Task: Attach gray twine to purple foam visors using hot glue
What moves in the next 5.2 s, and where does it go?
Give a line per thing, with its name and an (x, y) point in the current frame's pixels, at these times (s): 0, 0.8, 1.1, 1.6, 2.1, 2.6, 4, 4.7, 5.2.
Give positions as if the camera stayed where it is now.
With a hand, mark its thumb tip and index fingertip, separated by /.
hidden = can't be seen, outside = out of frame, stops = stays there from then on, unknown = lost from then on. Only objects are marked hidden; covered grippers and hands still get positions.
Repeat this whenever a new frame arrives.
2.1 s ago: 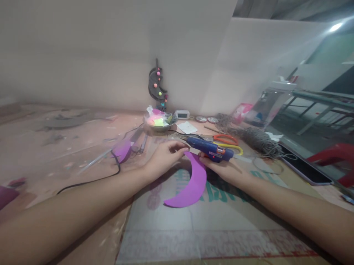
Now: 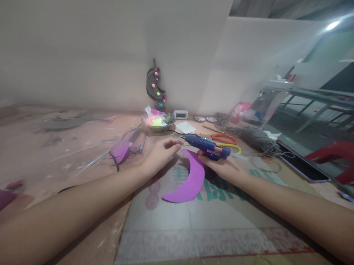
purple foam crescent: (193, 182) (194, 184) (193, 183) (194, 185) (194, 176) (190, 176) (184, 171) stops
left hand: (181, 145)/(183, 146) (185, 147)/(185, 152) (183, 146)/(185, 149) (183, 147)/(183, 149) (187, 146)/(185, 157) (189, 155)/(187, 162) (184, 152)/(182, 159) stops
right hand: (198, 154)/(201, 159) (198, 155)/(199, 158) (198, 154)/(200, 158) (198, 154)/(200, 159) (202, 150)/(203, 156) (200, 151)/(199, 150) (199, 155)/(200, 158) (198, 155)/(197, 154) (198, 156)/(199, 158)

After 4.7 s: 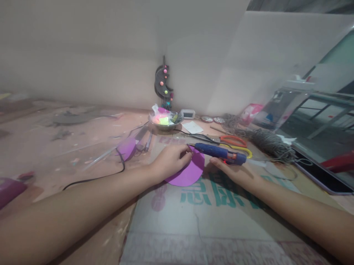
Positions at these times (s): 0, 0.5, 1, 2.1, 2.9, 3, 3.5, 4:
purple foam crescent: (191, 174) (191, 174) (190, 173) (194, 181) (193, 181) (193, 181) (196, 167) (196, 164)
blue hot glue gun: (218, 152) (217, 153) (218, 152) (211, 112) (208, 122) stops
left hand: (191, 153)/(190, 160) (191, 154)/(188, 161) (190, 153)/(189, 160) (197, 161)/(191, 170) (197, 160)/(191, 170) (198, 159)/(191, 169) (199, 159)/(193, 164) (197, 157)/(192, 163)
right hand: (208, 157)/(206, 156) (207, 158)/(208, 160) (209, 157)/(204, 152) (208, 118)/(210, 118) (202, 154)/(204, 159) (199, 159)/(205, 165) (200, 155)/(205, 158) (242, 137)/(238, 138)

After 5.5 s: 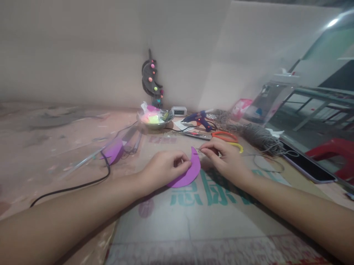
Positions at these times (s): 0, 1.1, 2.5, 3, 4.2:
short piece of gray twine: (199, 150) (194, 155) (194, 158) stops
left hand: (189, 164)/(187, 170) (194, 159)/(195, 156) (192, 156)/(192, 159) (189, 154)/(189, 159) (193, 162)/(193, 167)
right hand: (203, 149)/(201, 152) (197, 156)/(198, 162) (196, 157)/(196, 162) (195, 160)/(194, 164) (197, 158)/(196, 159)

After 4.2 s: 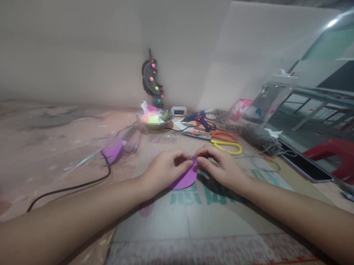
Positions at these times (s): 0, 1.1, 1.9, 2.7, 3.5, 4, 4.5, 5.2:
purple foam crescent: (187, 179) (186, 177) (189, 192) (192, 195) (190, 199) (189, 202) stops
left hand: (193, 162)/(193, 166) (192, 158)/(190, 161) (190, 158)/(189, 156) (193, 161)/(191, 163) (187, 160)/(191, 158) (191, 161)/(190, 162) (190, 154)/(191, 155) (191, 165)/(190, 163)
right hand: (196, 158)/(195, 159) (192, 160)/(192, 164) (195, 161)/(204, 171) (195, 159)/(200, 168) (195, 161)/(200, 170) (194, 165)/(198, 173) stops

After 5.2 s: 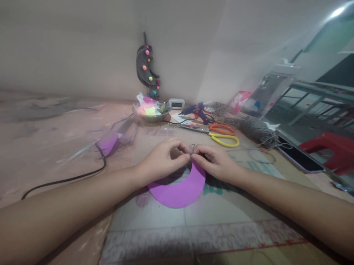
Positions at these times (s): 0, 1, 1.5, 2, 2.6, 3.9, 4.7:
purple foam crescent: (185, 192) (188, 195) (196, 182) (191, 186) (186, 187) (190, 186) (191, 186)
left hand: (188, 156)/(187, 155) (189, 156)/(189, 157) (193, 158)/(186, 163) (189, 160)/(184, 164) unknown
right hand: (192, 156)/(196, 164) (192, 153)/(193, 161) (190, 154)/(189, 158) (189, 153)/(190, 156) (193, 147)/(196, 156) (192, 150)/(195, 158) (194, 146)/(197, 156)

